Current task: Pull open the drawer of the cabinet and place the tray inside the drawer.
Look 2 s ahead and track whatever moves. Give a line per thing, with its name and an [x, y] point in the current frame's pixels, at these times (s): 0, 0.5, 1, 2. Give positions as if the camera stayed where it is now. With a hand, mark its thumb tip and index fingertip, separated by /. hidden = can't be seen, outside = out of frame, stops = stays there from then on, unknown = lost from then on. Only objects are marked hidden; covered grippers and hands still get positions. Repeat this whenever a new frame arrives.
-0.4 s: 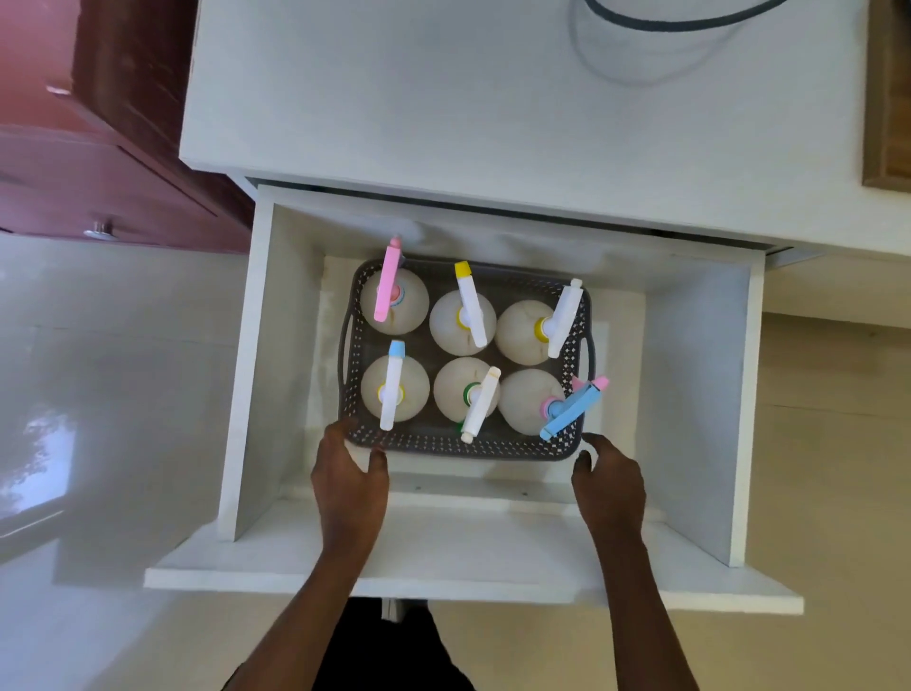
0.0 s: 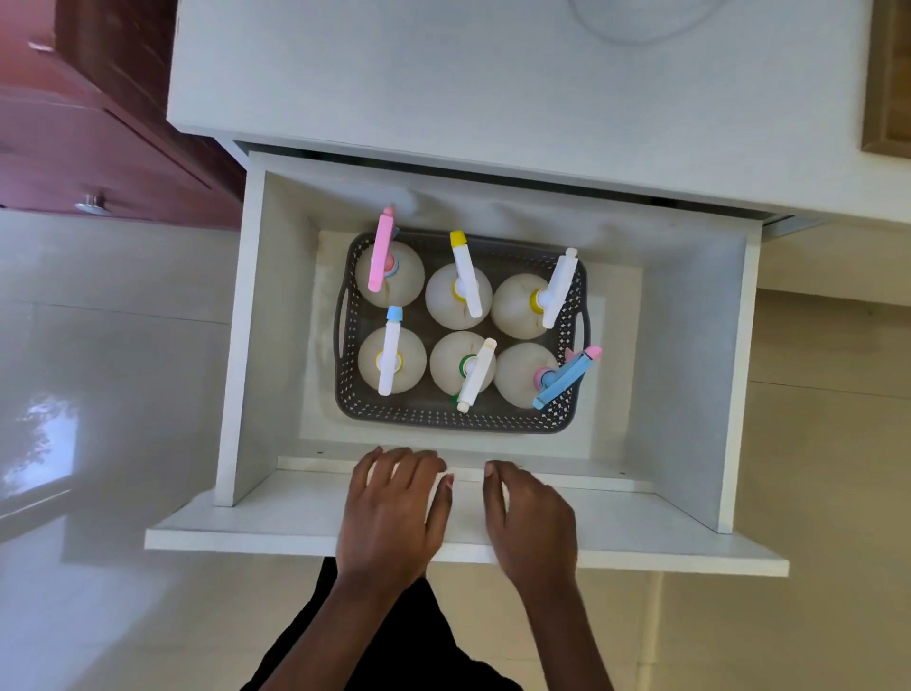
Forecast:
white cabinet drawer: [470, 519] [473, 476] [481, 349] [502, 189]
dark perforated tray of spray bottles: [461, 332] [464, 299] [472, 203] hidden
left hand: [442, 485]/[438, 482] [446, 417]/[432, 381] [460, 282]/[439, 229] [480, 112]/[458, 48]
right hand: [491, 470]/[488, 475] [511, 416]/[509, 411] [521, 291]/[533, 255] [541, 106]/[558, 75]

